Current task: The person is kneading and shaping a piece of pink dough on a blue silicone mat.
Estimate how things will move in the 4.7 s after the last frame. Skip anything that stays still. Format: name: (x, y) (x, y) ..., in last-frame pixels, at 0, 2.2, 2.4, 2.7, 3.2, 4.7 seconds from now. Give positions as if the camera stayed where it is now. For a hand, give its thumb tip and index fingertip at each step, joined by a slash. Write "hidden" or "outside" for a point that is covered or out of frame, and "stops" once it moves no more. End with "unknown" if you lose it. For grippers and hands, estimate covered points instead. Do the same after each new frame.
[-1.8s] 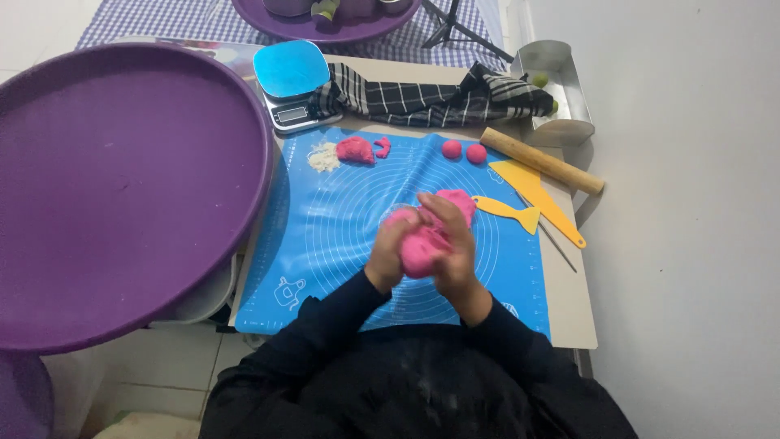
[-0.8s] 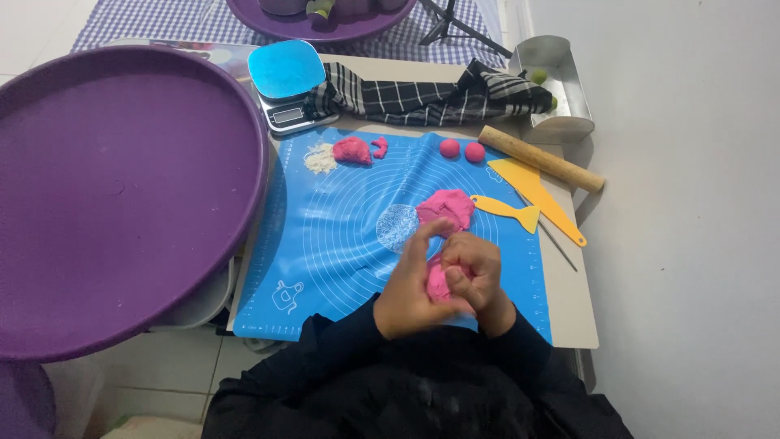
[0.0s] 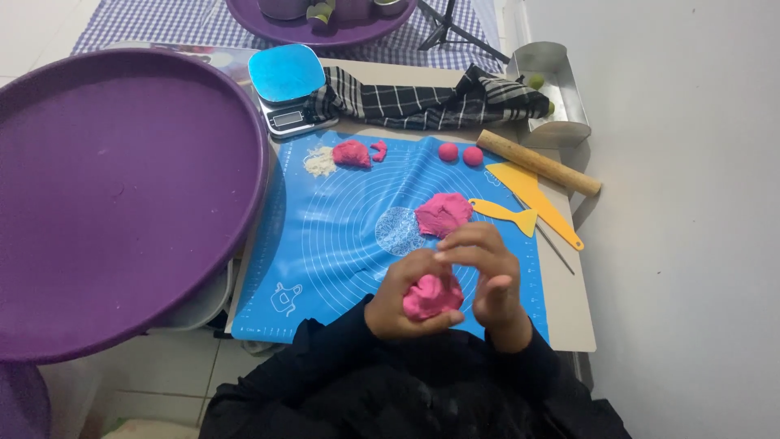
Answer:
kneaded pink dough piece: (431, 296) (420, 296) (431, 286) (453, 278) hidden (393, 282)
right hand: (515, 293)/(435, 260) (413, 296)/(419, 281) (427, 286)/(432, 274) (444, 295)/(448, 283) (410, 339)/(429, 320) (429, 307)/(418, 253)

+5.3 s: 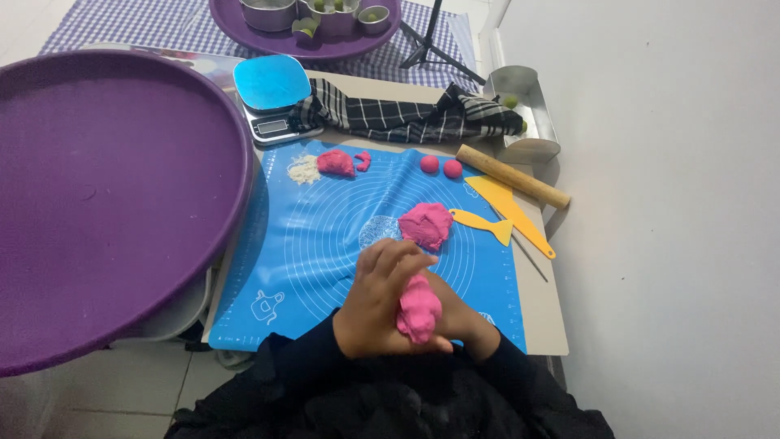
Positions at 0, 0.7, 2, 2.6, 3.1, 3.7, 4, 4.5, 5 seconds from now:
kneaded pink dough piece: (418, 309) (420, 343) (382, 278) (407, 282) (435, 265) (417, 299) (436, 309) (434, 314) (414, 295)
left hand: (452, 351)/(437, 265) (464, 345)/(446, 335) (417, 269)/(406, 267) (388, 276)/(382, 222) (448, 327)/(439, 252) (443, 310)/(437, 286) (448, 328)/(436, 303) (445, 335)/(445, 314) (435, 317)/(427, 299)
right hand: (403, 320)/(402, 224) (403, 307)/(417, 227) (396, 317)/(413, 242) (398, 332)/(403, 223) (439, 282)/(433, 241) (388, 315)/(395, 281) (400, 318)/(415, 294) (407, 334)/(419, 299) (396, 343)/(406, 282)

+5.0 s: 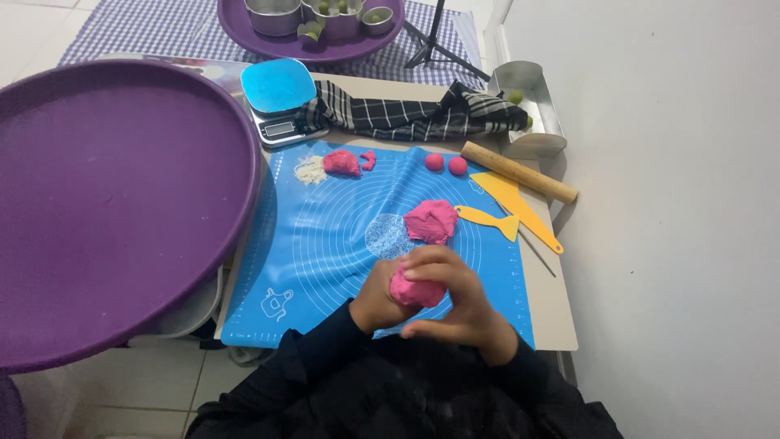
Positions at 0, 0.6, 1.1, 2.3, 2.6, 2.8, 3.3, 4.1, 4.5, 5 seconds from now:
kneaded pink dough piece: (417, 288) (442, 297) (430, 268) (377, 217) (354, 235) (351, 238) (402, 228) (406, 231) (411, 235) (414, 238)
left hand: (439, 310)/(431, 293) (449, 337)/(440, 297) (428, 299)/(426, 283) (398, 225)/(386, 219) (378, 254)/(361, 231) (375, 257)/(359, 233) (423, 241)/(408, 221) (416, 246)/(400, 233) (421, 250)/(407, 235) (418, 246)/(409, 238)
right hand: (398, 335)/(407, 274) (414, 292)/(436, 283) (456, 299)/(444, 228) (435, 288)/(447, 239) (440, 308)/(444, 264) (441, 304)/(442, 266) (442, 249)/(451, 234) (457, 243)/(462, 226) stops

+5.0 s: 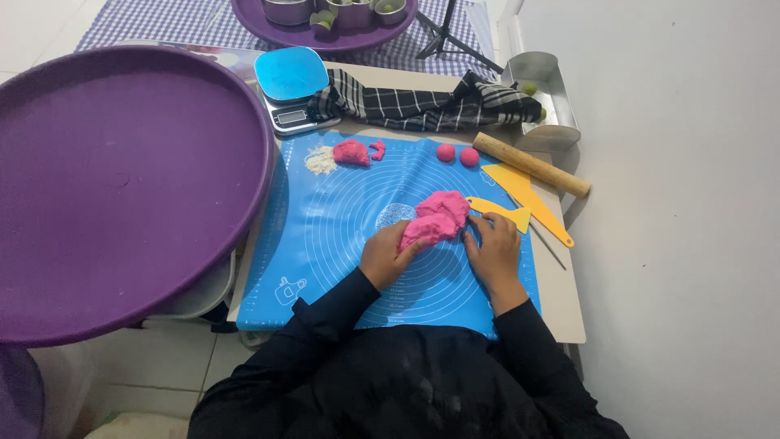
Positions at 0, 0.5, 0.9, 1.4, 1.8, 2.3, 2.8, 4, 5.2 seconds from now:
kneaded pink dough piece: (425, 230) (421, 227) (408, 225) (391, 218) (395, 213) (392, 214) (403, 218) (401, 223) (430, 223)
rough pink dough lump: (447, 209) (447, 209) (447, 209) (447, 209) (447, 209) (447, 209) (440, 213) (487, 182) (434, 186)
left hand: (429, 238)/(419, 231) (421, 235)/(415, 230) (411, 221)/(408, 220) (381, 213)/(390, 204) (413, 229)/(392, 202) (404, 226)/(393, 204) (413, 230)/(401, 206) (410, 221)/(401, 213) (438, 241)/(428, 218)
right hand: (468, 234)/(472, 221) (467, 233)/(470, 222) (467, 233)/(470, 222) (468, 233)/(469, 223) (468, 234)/(470, 223) (467, 234)/(471, 221) (426, 232)/(431, 192) (510, 157)/(497, 166) (474, 213)/(474, 200)

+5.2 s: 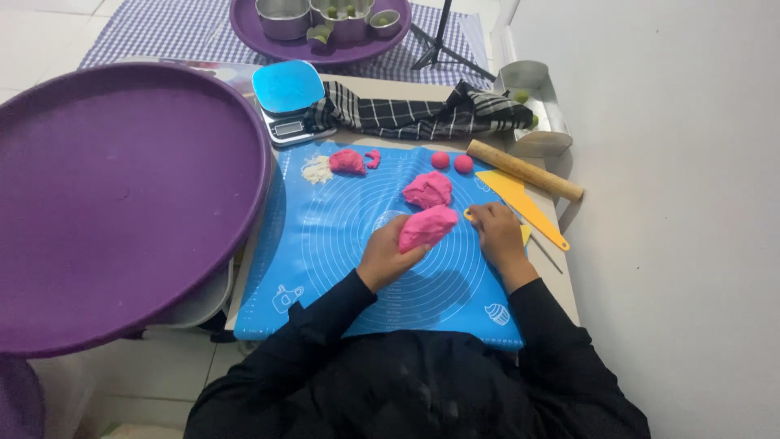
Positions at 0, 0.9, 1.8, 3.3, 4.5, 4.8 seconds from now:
kneaded pink dough piece: (425, 229) (443, 244) stops
left hand: (433, 247)/(423, 224) (440, 261)/(442, 239) (444, 254)/(437, 212) (440, 260)/(435, 229) stops

